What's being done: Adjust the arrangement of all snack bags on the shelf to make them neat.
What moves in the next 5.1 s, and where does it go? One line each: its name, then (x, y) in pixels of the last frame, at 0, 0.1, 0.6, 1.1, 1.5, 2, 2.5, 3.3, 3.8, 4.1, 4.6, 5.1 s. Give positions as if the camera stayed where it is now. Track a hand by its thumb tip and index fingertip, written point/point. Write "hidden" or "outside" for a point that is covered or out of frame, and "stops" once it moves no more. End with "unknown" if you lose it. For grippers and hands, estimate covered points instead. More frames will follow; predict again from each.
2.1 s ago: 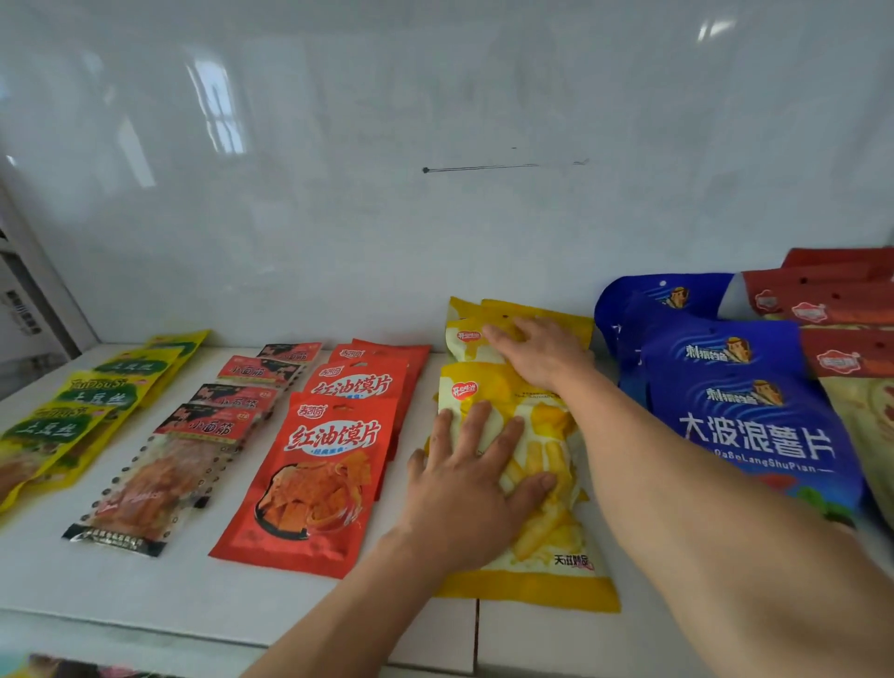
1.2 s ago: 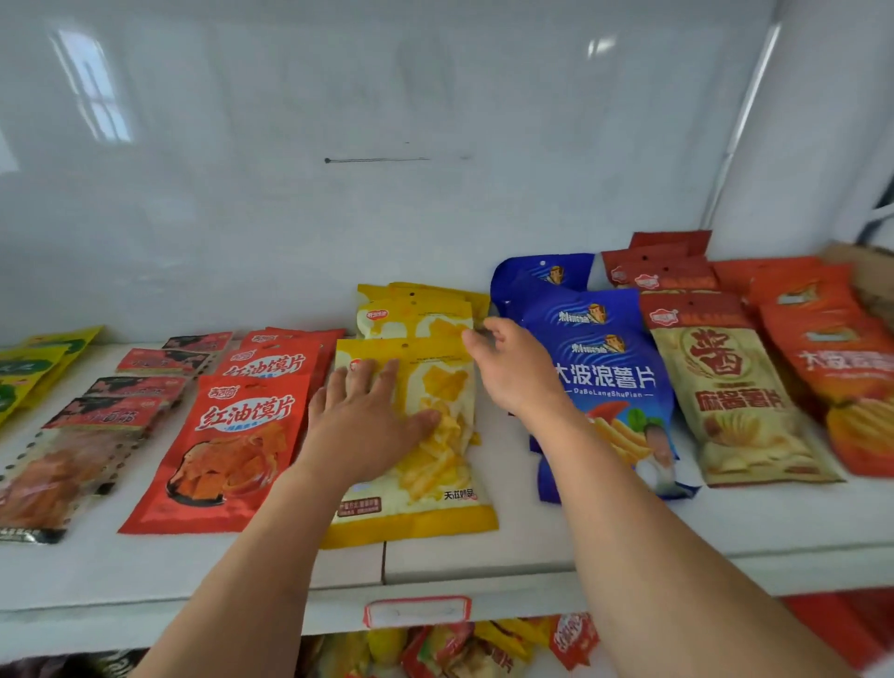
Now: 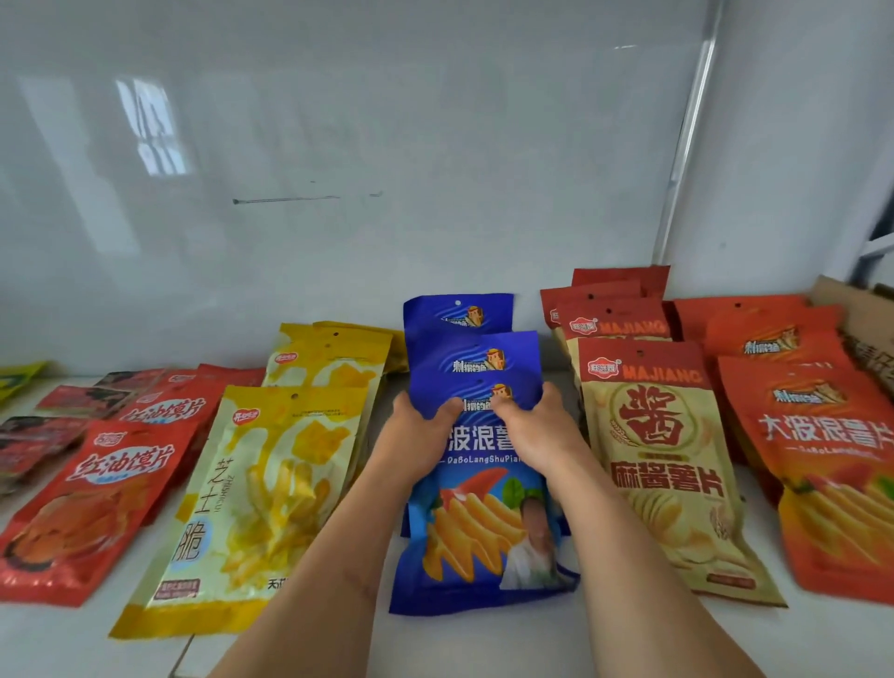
blue wavy chip bag: (475, 363) (475, 361) (472, 362) (455, 375) (445, 388) (447, 376) (467, 368) stops
beige and red Majiang chip bag: (666, 461) (666, 461) (666, 461) (666, 461) (666, 461) (666, 461) (666, 461) (649, 467) (651, 476) (655, 480) (669, 483) (659, 468)
beige and red Majiang chip bag: (615, 322) (615, 322) (615, 322) (615, 322) (615, 322) (615, 322) (615, 322) (615, 322) (617, 327) (617, 329) (591, 337) (579, 343)
left hand: (463, 394)/(428, 394) (460, 388)/(424, 390) (455, 381)/(418, 377) (526, 480)/(487, 425) (520, 477)/(485, 426) (518, 478)/(484, 427) (549, 443)/(489, 378) (637, 389)/(589, 398) (648, 392)/(596, 402) (663, 381)/(575, 380) (706, 459)/(655, 406) (694, 447)/(643, 402)
right hand: (496, 393)/(528, 392) (496, 378)/(531, 380) (492, 365)/(543, 356) (453, 348)/(475, 324) (447, 365)/(472, 356) (460, 356)/(477, 346) (619, 350)/(643, 321) (652, 365)/(653, 368) (644, 368)/(646, 378) (652, 350)/(691, 348) (596, 340)/(609, 316) (588, 344)/(593, 339)

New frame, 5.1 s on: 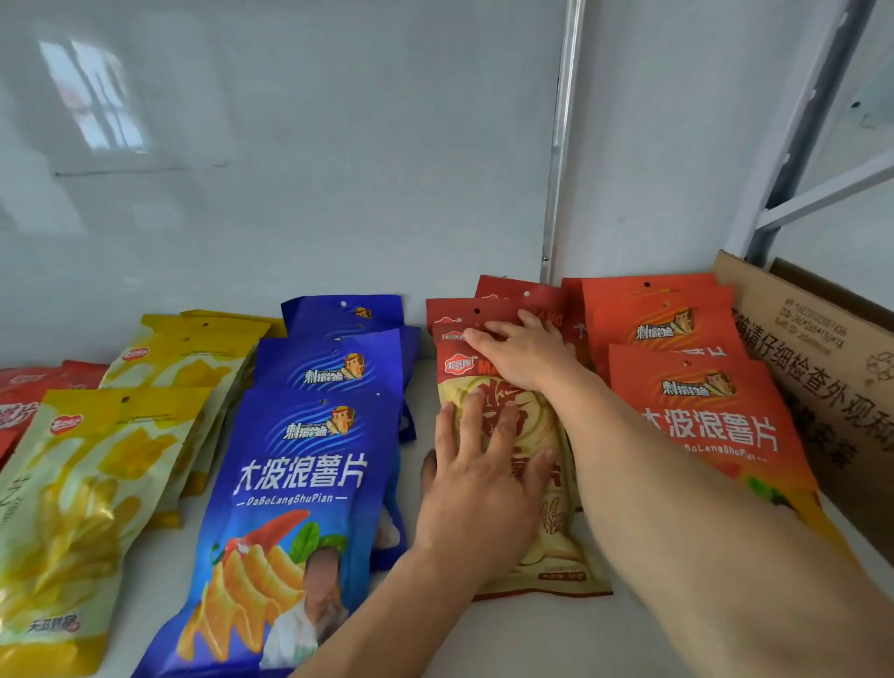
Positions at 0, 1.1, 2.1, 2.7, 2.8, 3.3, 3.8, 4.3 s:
beige and red Majiang chip bag: (468, 328) (493, 313) stops
orange wavy chip bag: (719, 447) (686, 470) (664, 483) (692, 476) (693, 476) (681, 477) (692, 472) (709, 469)
orange wavy chip bag: (664, 323) (660, 322) (644, 328) (617, 336) (614, 338) (602, 347) (611, 345) (627, 330)
left hand: (545, 445)/(509, 394) (690, 407)/(605, 362) (673, 380)/(581, 354) (766, 483)/(699, 417) (773, 478)/(693, 419) (750, 478)/(688, 424) (783, 473)/(690, 420) (743, 418)/(684, 370)
right hand: (468, 330)/(487, 323) (699, 378)/(720, 360) (702, 373)/(745, 349) (646, 318)/(654, 297) (641, 320)/(649, 303) (629, 334)/(635, 326) (643, 321)/(654, 306) (677, 294)/(688, 273)

